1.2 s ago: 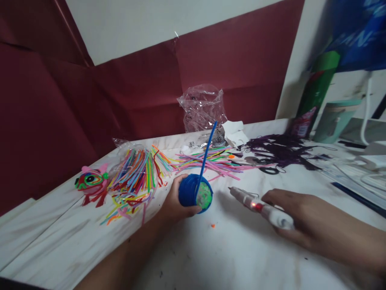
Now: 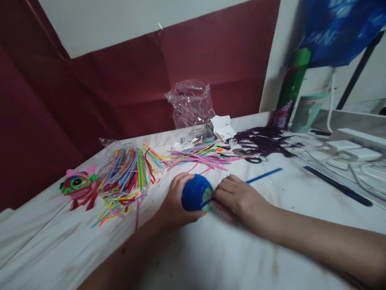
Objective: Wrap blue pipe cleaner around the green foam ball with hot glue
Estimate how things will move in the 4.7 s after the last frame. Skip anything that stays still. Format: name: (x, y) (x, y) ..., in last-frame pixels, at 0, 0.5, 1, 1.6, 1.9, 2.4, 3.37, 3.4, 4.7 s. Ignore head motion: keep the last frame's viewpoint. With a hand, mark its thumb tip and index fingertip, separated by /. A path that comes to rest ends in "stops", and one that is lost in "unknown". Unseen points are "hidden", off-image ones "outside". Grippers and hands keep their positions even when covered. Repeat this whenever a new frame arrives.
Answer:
green foam ball wrapped in blue: (197, 194) (197, 196) (197, 196) (197, 196) (196, 196) (196, 196) (196, 200) (196, 200) (194, 203)
blue pipe cleaner: (253, 179) (248, 182) (247, 184) (251, 189) (250, 191) (251, 193) (210, 194) (210, 194) (216, 195)
left hand: (203, 213)/(194, 177) (203, 216)/(196, 179) (207, 213)/(197, 180) (206, 211)/(196, 181) (204, 205)/(194, 181) (204, 204)/(193, 183) (200, 197)/(189, 182) stops

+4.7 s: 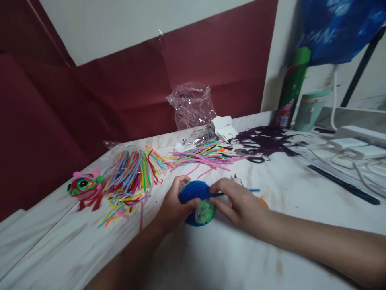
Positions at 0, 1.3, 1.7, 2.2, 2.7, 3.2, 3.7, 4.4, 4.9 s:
green foam ball wrapped in blue: (197, 202) (199, 196) (199, 196) (189, 189) (195, 194) (187, 188) (187, 186) (195, 189) (197, 190)
white hot glue gun: (238, 182) (238, 182) (238, 182) (238, 182) (238, 182) (238, 182) (241, 202) (240, 208) (243, 204)
blue pipe cleaner: (218, 194) (258, 194) (256, 185) (195, 154) (207, 157) (187, 151) (194, 148) (205, 155) (211, 157)
left hand: (202, 199)/(190, 182) (206, 203)/(193, 179) (206, 205)/(194, 179) (185, 181)/(179, 174) (196, 188)/(185, 179) (180, 180)/(180, 173) (183, 184)/(176, 171) (196, 192)/(185, 177) (200, 193)/(187, 177)
right hand: (215, 196)/(213, 199) (215, 197)/(216, 205) (214, 196)/(213, 202) (222, 194)/(211, 196) (213, 213)/(194, 205) (232, 185)/(229, 187) (260, 211)/(254, 208) (248, 224)/(242, 226) (245, 222)/(242, 227)

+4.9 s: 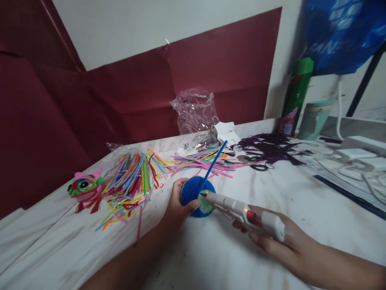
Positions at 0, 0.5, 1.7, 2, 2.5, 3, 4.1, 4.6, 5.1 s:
white hot glue gun: (246, 213) (246, 215) (247, 213) (247, 214) (248, 212) (248, 213) (250, 210) stops
right hand: (248, 233)/(245, 238) (248, 235)/(241, 237) (248, 232)/(243, 235) (247, 235)/(242, 237) (250, 233)/(248, 238) (251, 232)/(245, 238) (257, 228)/(254, 241) (258, 226)/(255, 239) (254, 226)/(251, 238)

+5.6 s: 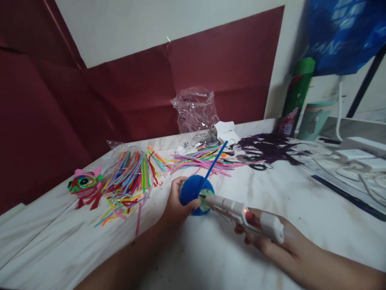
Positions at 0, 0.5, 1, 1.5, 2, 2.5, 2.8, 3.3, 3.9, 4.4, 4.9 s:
green foam ball wrapped in blue: (197, 195) (197, 195) (197, 195) (197, 195) (197, 195) (190, 191) (189, 191) (193, 195) stops
white hot glue gun: (245, 214) (245, 210) (245, 211) (246, 210) (249, 206) (247, 194) (245, 198) (246, 196) (248, 191) stops
blue pipe cleaner: (213, 164) (214, 162) (215, 163) (215, 163) (214, 163) (195, 156) (195, 156) (212, 165) (209, 196) stops
left hand: (202, 200)/(188, 182) (202, 200)/(188, 181) (202, 200)/(189, 181) (202, 200)/(189, 181) (201, 200)/(188, 182) (188, 190)/(179, 178) (187, 191)/(178, 177) (195, 202)/(185, 180) (199, 204)/(187, 181) (197, 201)/(185, 182) (193, 196)/(184, 182)
right hand: (247, 231)/(243, 237) (247, 229)/(242, 235) (248, 228)/(243, 237) (251, 227)/(246, 237) (255, 224)/(252, 238) (256, 203)/(255, 204) (257, 208)/(256, 208) (228, 193)/(217, 183) (212, 197)/(213, 204) stops

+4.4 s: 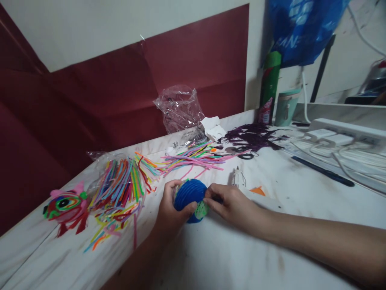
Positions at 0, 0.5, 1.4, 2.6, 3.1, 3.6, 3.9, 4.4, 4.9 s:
green foam ball wrapped in blue: (191, 201) (189, 200) (190, 201) (187, 202) (185, 199) (179, 193) (182, 195) stops
white hot glue gun: (241, 184) (241, 184) (241, 184) (241, 184) (241, 184) (238, 191) (241, 192) (267, 159) (231, 190)
blue pipe cleaner: (204, 199) (204, 196) (206, 198) (203, 198) (211, 175) (176, 161) (179, 162) (203, 171) (200, 198)
left hand: (195, 201)/(180, 184) (189, 198)/(178, 184) (193, 201)/(179, 186) (191, 204)/(179, 185) (181, 194)/(175, 182) (164, 182)/(173, 178) (166, 184)/(176, 183) (182, 196)/(168, 180) (185, 198)/(167, 180)
right hand: (207, 199)/(210, 205) (208, 197)/(210, 204) (206, 201)/(211, 206) (209, 208)/(195, 203) (220, 179)/(212, 170) (245, 192)/(251, 193) (258, 200)/(253, 202) (257, 174)/(250, 172) (221, 202)/(207, 203)

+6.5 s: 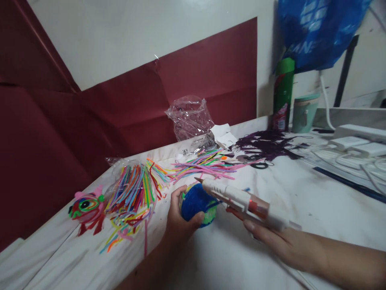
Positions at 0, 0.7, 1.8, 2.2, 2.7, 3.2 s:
white hot glue gun: (247, 205) (239, 211) stops
blue pipe cleaner: (212, 205) (194, 200) (197, 201) stops
right hand: (240, 219)/(226, 211) (236, 226)/(211, 210) (238, 226)/(226, 229) (239, 226)/(231, 236) (241, 226)/(239, 237) (242, 225)/(241, 237)

